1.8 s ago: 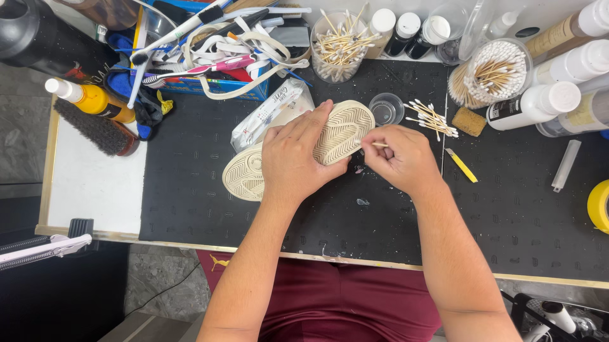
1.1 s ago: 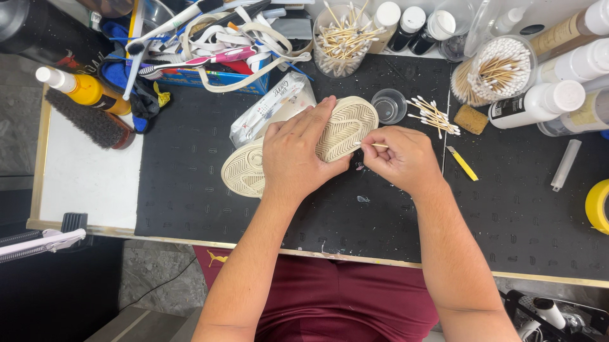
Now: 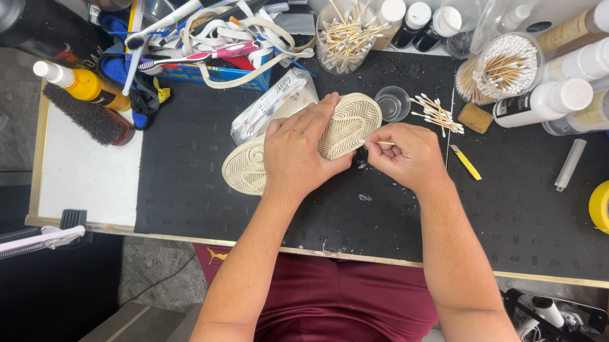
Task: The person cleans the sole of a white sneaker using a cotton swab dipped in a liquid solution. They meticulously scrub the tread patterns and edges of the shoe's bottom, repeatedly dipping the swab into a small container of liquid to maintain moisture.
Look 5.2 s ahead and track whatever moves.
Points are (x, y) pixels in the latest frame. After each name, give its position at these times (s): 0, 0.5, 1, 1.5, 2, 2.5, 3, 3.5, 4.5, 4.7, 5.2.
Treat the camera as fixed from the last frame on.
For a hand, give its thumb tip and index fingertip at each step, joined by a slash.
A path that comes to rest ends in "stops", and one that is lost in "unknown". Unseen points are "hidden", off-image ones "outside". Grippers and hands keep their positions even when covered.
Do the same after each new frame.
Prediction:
wooden cotton swab: (383, 143) (383, 134) (413, 101) (413, 111) (387, 134) (376, 134) (387, 140) (390, 139) (385, 143) (385, 138) (386, 145)
right hand: (368, 145)/(374, 140) (373, 136)/(375, 131) (413, 100)/(408, 93) (398, 107)/(401, 101) (383, 135)/(392, 131) (368, 134)/(376, 128) (370, 139)/(382, 138) (373, 135)/(385, 138) (369, 142)/(382, 145) (370, 133)/(385, 138) (371, 143)/(385, 146)

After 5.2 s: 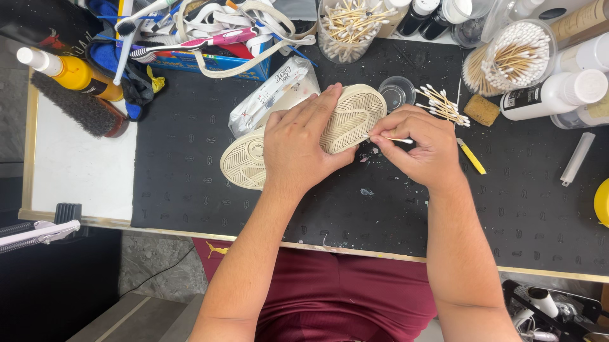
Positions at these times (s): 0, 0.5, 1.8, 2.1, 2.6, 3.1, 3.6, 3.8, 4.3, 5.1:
wooden cotton swab: (390, 139) (391, 133) (399, 125) (395, 123) (393, 126) (393, 129) (394, 133) (394, 135) (396, 126) (391, 131)
right hand: (374, 137)/(389, 140) (374, 130)/(388, 134) (381, 130)/(394, 124) (377, 124)/(389, 122) (376, 123)/(387, 122) (378, 127)/(387, 128) (378, 129)/(391, 128) (378, 135)/(390, 133) (379, 120)/(392, 124) (374, 132)/(388, 130)

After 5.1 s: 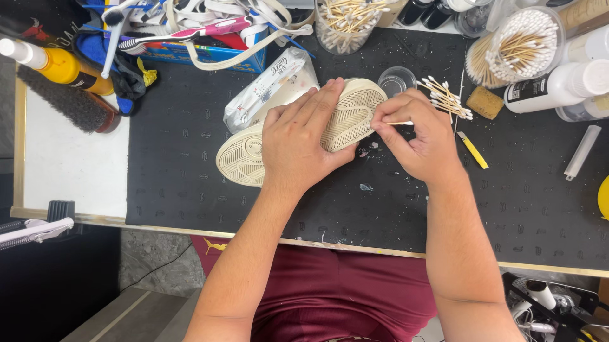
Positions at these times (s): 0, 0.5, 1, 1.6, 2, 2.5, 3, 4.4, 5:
wooden cotton swab: (392, 123) (399, 101) (403, 111) (388, 103) (384, 106) (382, 110) (381, 116) (389, 111) (391, 111)
right hand: (374, 124)/(389, 123) (388, 107)/(412, 83) (393, 120)/(387, 111) (384, 107)/(401, 81) (380, 109)/(398, 84) (377, 116)/(392, 94) (374, 123)/(388, 99) (381, 116)/(402, 94) (386, 116)/(408, 94)

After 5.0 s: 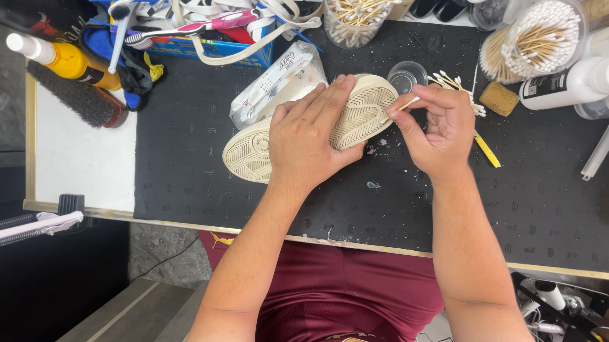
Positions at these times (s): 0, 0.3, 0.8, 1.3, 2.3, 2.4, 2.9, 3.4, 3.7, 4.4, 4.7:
wooden cotton swab: (401, 109) (436, 94) (428, 79) (432, 98) (408, 117) (408, 116) (405, 113) (405, 113) (406, 112) (411, 115) (407, 122)
right hand: (395, 114)/(419, 92) (428, 91)/(462, 86) (423, 80)/(440, 68) (437, 96)/(464, 89) (398, 117)/(402, 110) (396, 117)/(401, 111) (393, 115)/(400, 107) (396, 112)/(400, 107) (396, 113)/(400, 107) (398, 114)/(406, 109) (396, 123)/(403, 120)

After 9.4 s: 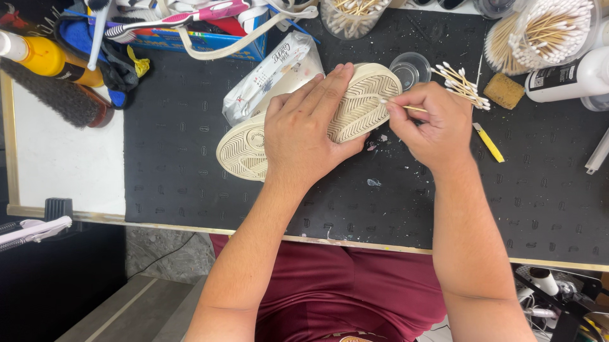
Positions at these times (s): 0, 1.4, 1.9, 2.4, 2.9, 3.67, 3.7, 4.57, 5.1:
wooden cotton swab: (405, 106) (406, 118) (396, 129) stops
yellow craft knife: (488, 143) (488, 143) (483, 147) (480, 150) (480, 157) (417, 106) (417, 96) (410, 116) (411, 114)
right hand: (392, 105)/(401, 104) (390, 118)/(401, 117) (443, 116)/(444, 107) (477, 161)/(488, 161) (478, 163)/(490, 163) (425, 113)/(428, 106) (425, 103)/(429, 96) (390, 113)/(396, 107) (387, 110)/(396, 104)

